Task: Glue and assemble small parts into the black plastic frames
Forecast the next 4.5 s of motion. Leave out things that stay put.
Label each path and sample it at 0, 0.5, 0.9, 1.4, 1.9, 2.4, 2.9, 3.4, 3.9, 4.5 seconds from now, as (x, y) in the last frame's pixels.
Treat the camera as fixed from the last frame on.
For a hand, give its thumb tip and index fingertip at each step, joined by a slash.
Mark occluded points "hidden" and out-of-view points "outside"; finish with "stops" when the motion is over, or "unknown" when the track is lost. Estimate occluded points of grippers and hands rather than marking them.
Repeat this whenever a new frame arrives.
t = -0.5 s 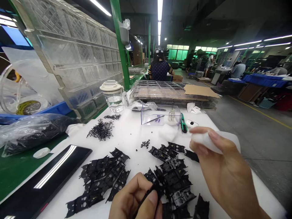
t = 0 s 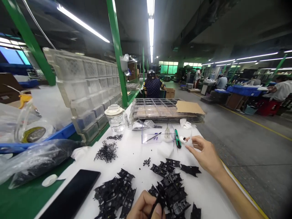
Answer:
black plastic frame: hidden hidden (151, 205) (152, 204) (140, 159) (148, 97) (137, 103) (134, 102) (131, 101) (131, 100)
thin metal applicator needle: (167, 129) (167, 129) (167, 129) (169, 123) (171, 115) (198, 88) (170, 94) (166, 97) (164, 97) (163, 99)
right hand: (184, 144)/(184, 143) (184, 142)/(185, 139) (196, 138)/(198, 131) (161, 120)/(164, 117) (173, 105)/(172, 107) (223, 54)/(219, 58) (179, 72)/(175, 73) (175, 76)/(171, 80) (173, 76)/(169, 78) (171, 79)/(167, 82)

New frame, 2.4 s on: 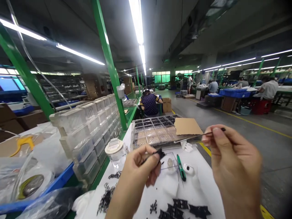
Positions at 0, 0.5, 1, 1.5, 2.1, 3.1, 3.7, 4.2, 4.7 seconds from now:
black plastic frame: (154, 157) (144, 161) (142, 162) (139, 161) (139, 160) (138, 161) (139, 160) (135, 167) (141, 183)
thin metal applicator needle: (196, 136) (172, 141) (169, 143) (167, 144) (166, 144) (165, 144) (171, 147) (174, 150) (172, 154)
left hand: (161, 152)/(156, 161) (149, 156)/(145, 166) (146, 157)/(142, 167) (144, 156)/(140, 168) (144, 156)/(139, 169) (142, 157)/(139, 168) (143, 157)/(140, 166) (138, 165)/(135, 174) (143, 184)/(146, 178)
right hand: (213, 126)/(210, 125) (178, 134)/(175, 134) (175, 136)/(172, 137) (174, 137)/(171, 137) (172, 136)/(169, 137) (170, 135)/(167, 134) (171, 136)/(171, 136) (171, 142)/(173, 143) (168, 149)/(171, 148)

